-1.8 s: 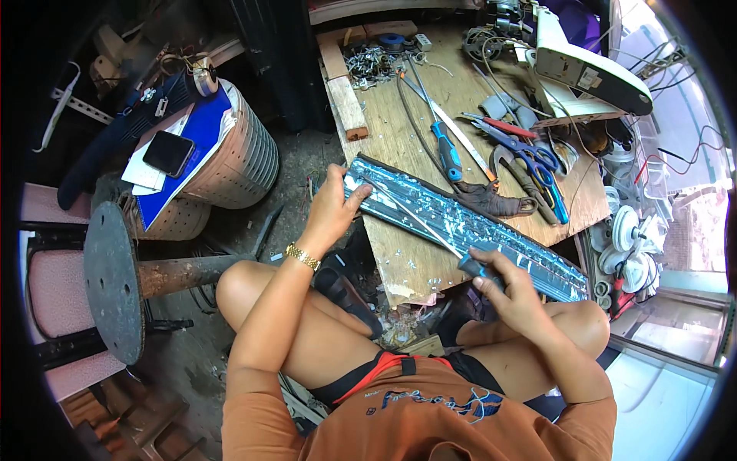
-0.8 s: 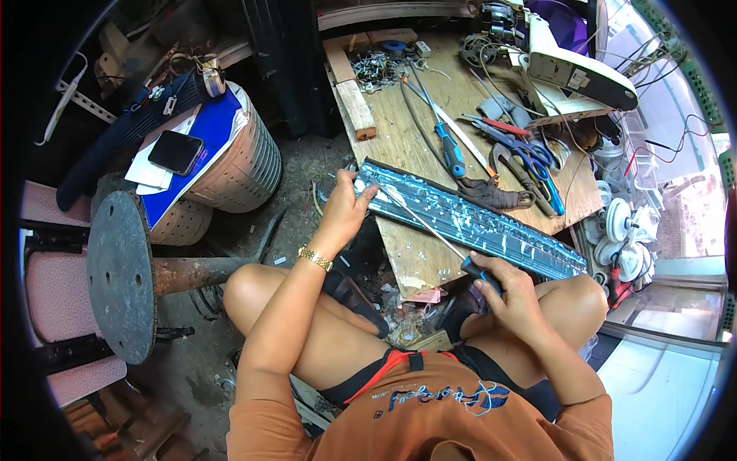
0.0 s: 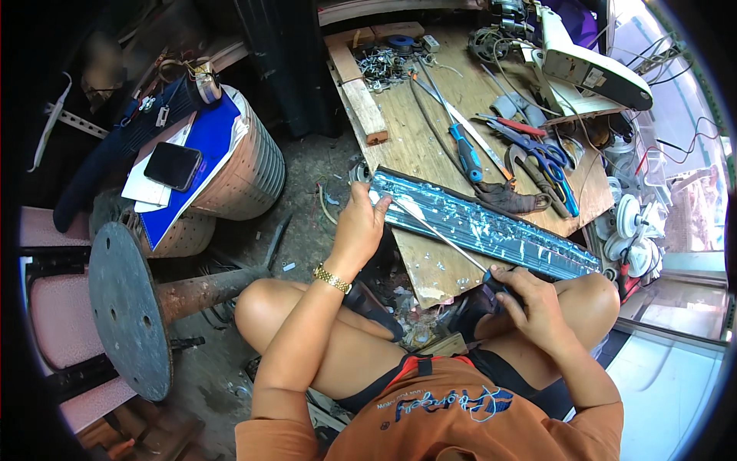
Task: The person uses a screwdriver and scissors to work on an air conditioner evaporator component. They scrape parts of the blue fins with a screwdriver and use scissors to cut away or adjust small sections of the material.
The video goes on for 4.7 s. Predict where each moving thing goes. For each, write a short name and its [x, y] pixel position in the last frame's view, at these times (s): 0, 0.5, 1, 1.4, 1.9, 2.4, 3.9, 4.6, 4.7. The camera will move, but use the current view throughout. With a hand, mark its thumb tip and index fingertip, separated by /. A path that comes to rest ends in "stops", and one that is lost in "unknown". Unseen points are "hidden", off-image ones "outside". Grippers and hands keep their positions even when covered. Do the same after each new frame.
long screwdriver with dark grey and blue handle: [465, 256] [429, 271] [457, 259] [439, 270] [456, 262] [438, 264] [484, 238] [447, 282] [472, 277]
left hand: [388, 199]/[367, 189] [384, 197]/[370, 188] [376, 196]/[363, 187] [378, 199]/[365, 189] [376, 198]/[363, 191] [375, 201]/[361, 194] [391, 215]/[373, 209] [364, 202]/[356, 211] [367, 202]/[356, 211]
right hand: [500, 298]/[494, 274] [452, 321]/[456, 295] [488, 302]/[484, 276] [463, 314]/[464, 291] [487, 305]/[485, 278] [463, 309]/[461, 283] [531, 269]/[517, 245] [477, 328]/[478, 297] [495, 329]/[496, 301]

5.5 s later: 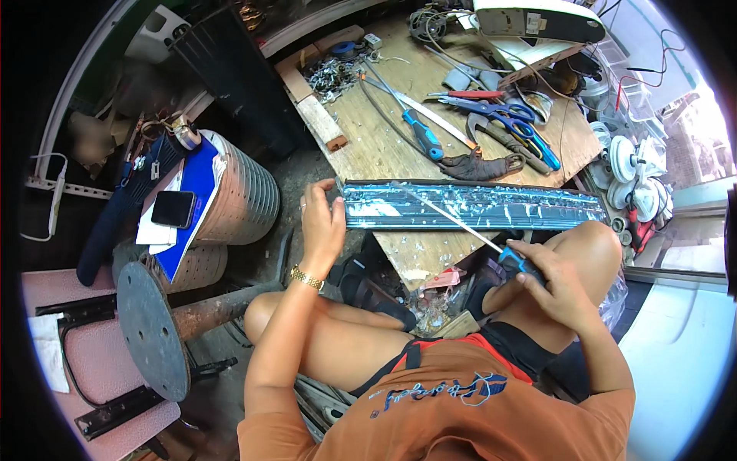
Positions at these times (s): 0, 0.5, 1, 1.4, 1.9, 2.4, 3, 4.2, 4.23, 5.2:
long screwdriver with dark grey and blue handle: [480, 237] [491, 216] [486, 217] [462, 237] [475, 229] [465, 237] [463, 226] [501, 231] [499, 234] [465, 232]
left hand: [340, 200]/[333, 186] [467, 252]/[493, 233] [469, 258]/[498, 236] [471, 260]/[498, 235] [467, 260]/[498, 232] [467, 262]/[497, 232] [470, 259]/[499, 231] [480, 252]/[492, 239] [481, 251]/[492, 239] [477, 250]/[500, 230]
right hand: [522, 280]/[514, 245] [548, 241]/[528, 218] [547, 235]/[522, 220] [509, 262]/[495, 243] [526, 254]/[509, 233] [512, 262]/[499, 242] [511, 255]/[496, 238] [552, 249]/[538, 235] [548, 253]/[535, 238] [516, 256]/[503, 236]

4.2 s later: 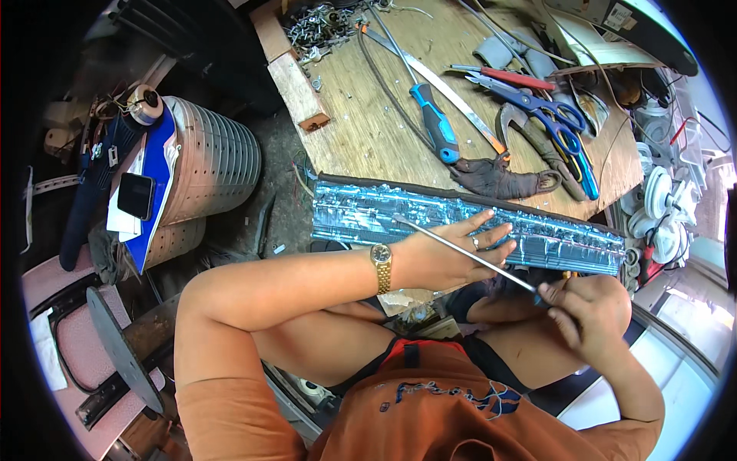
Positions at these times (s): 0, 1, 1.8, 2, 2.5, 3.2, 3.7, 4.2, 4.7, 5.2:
blue finned evaporator: [470, 212] [475, 214] [480, 207] [478, 208] [479, 207] [489, 218] [490, 222] [485, 224] [473, 221] [450, 223]
long screwdriver with dark grey and blue handle: [502, 272] [464, 271] [553, 268] [544, 258] [523, 256] [577, 292] [554, 334] [545, 302] [592, 256] [554, 223]
red-handled cutters: [509, 76] [509, 76] [509, 76] [509, 76] [509, 76] [509, 76] [509, 76] [509, 76] [509, 76] [481, 70]
left hand: [477, 277]/[494, 264] [472, 274]/[505, 257] [481, 269]/[510, 247] [482, 272]/[509, 247] [479, 272]/[514, 244] [479, 274]/[513, 269] [446, 235]/[432, 172] [442, 238]/[422, 181] [421, 240]/[410, 179] [407, 200]/[396, 171]
right hand: [554, 312]/[544, 292] [516, 306]/[507, 279] [584, 291]/[573, 262] [581, 286]/[568, 259] [562, 287]/[555, 259] [581, 323]/[585, 288] [572, 330]/[574, 303] [566, 322]/[565, 298] [593, 258]/[597, 227] [488, 79]/[480, 65]

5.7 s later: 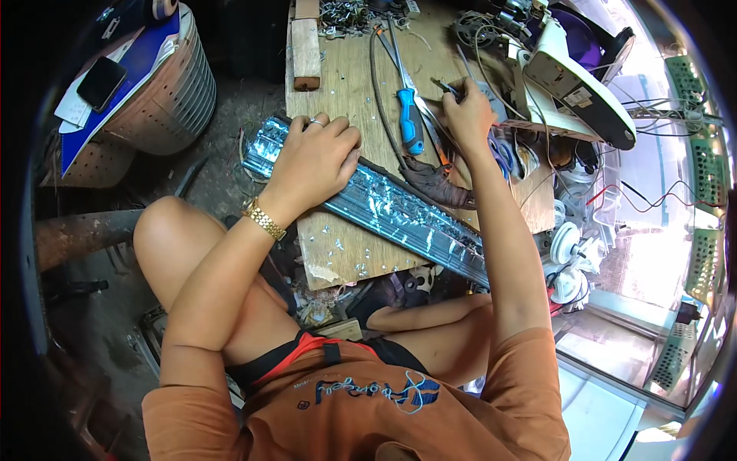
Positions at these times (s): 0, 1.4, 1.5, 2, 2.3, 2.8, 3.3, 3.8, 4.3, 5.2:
blue finned evaporator: [371, 199] [373, 196] [370, 195] [377, 197] [382, 201] [373, 200] [382, 200] [381, 205] [391, 206] [381, 204]
screwdriver with bright blue handle: [405, 96] [405, 96] [405, 96] [405, 96] [405, 96] [405, 96] [405, 96] [405, 96] [405, 96] [451, 126]
red-handled cutters: [457, 93] [441, 215] [441, 214] [452, 231] [456, 233] [463, 235] [471, 243] [479, 251] [522, 184] [516, 169]
right hand: [445, 95]/[451, 90] [401, 200]/[396, 189] [397, 201]/[391, 192] [411, 214]/[405, 208] [426, 208]/[423, 202] [396, 208]/[387, 198] [431, 214]/[430, 205] [414, 225]/[410, 216] [482, 151]/[486, 135] [461, 153]/[461, 133]

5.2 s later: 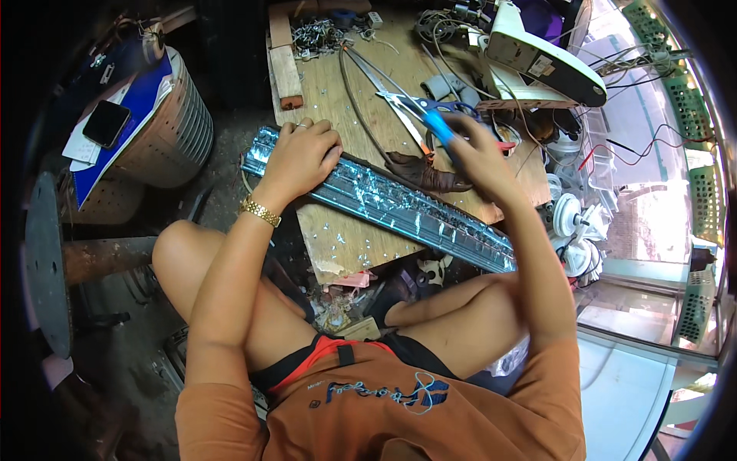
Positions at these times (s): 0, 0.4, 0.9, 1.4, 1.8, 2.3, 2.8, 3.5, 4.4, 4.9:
blue finned evaporator: [378, 198] [389, 203] [389, 203] [390, 202] [389, 202] [392, 205] [402, 215] stops
long screwdriver with dark grey and blue handle: [462, 156] [462, 156] [462, 156] [459, 155] [472, 230] [438, 266] [406, 255] [434, 272] [402, 252] [443, 273]
screwdriver with bright blue handle: [428, 116] [462, 270] [467, 210] [423, 135] stops
left hand: [339, 151]/[332, 149] [347, 159]/[344, 152] [345, 159]/[342, 154] [350, 164]/[346, 153] [369, 212]/[353, 156] [375, 211]/[352, 159] [383, 224]/[355, 166] stops
right hand: [441, 138]/[440, 122] [487, 309]/[485, 277] [484, 252]/[488, 214] [484, 195]/[493, 174] [501, 286]/[508, 247] [470, 315]/[462, 284] [420, 304]/[417, 276] [465, 319]/[456, 291] [424, 308]/[422, 280] [473, 324]/[465, 295]

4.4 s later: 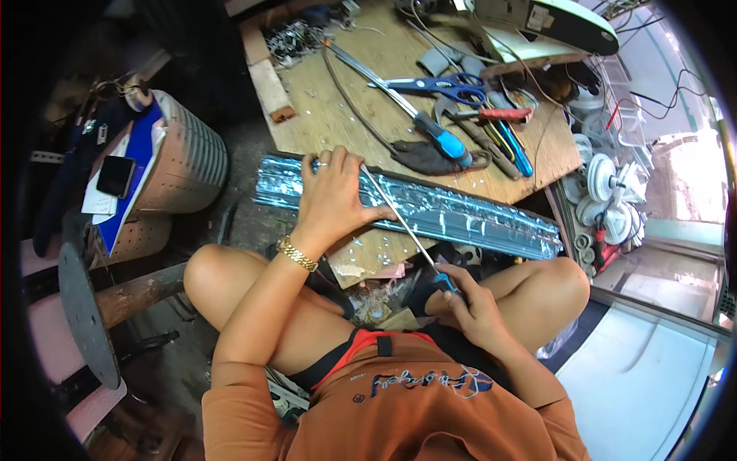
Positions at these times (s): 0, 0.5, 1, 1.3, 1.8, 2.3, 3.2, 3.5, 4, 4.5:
blue finned evaporator: [409, 206] [410, 207] [411, 210] [413, 210] [413, 209] [419, 201] [392, 211] [391, 205] [390, 201] [381, 196]
long screwdriver with dark grey and blue handle: [419, 247] [461, 266] [416, 250] [464, 264] [477, 279] [435, 276] [405, 72] stops
red-handled cutters: [495, 114] [495, 114] [495, 114] [495, 114] [495, 114] [495, 114] [516, 113] [518, 114] [484, 117] [475, 115]
left hand: [391, 220]/[360, 166] [394, 219]/[359, 165] [391, 227]/[362, 164] [389, 220]/[370, 160] [397, 218]/[369, 173] [393, 212]/[365, 168] [350, 179]/[347, 167] [345, 171]/[350, 157] [340, 165]/[348, 152] [340, 161]/[339, 157]
right hand: [449, 301]/[443, 273] [499, 315]/[488, 285] [441, 302]/[436, 274] [494, 318]/[497, 284] [516, 327]/[506, 298] [448, 324]/[453, 300] [458, 98]/[447, 79] [446, 93]/[429, 74] [481, 117]/[473, 107] [447, 116]/[454, 101]

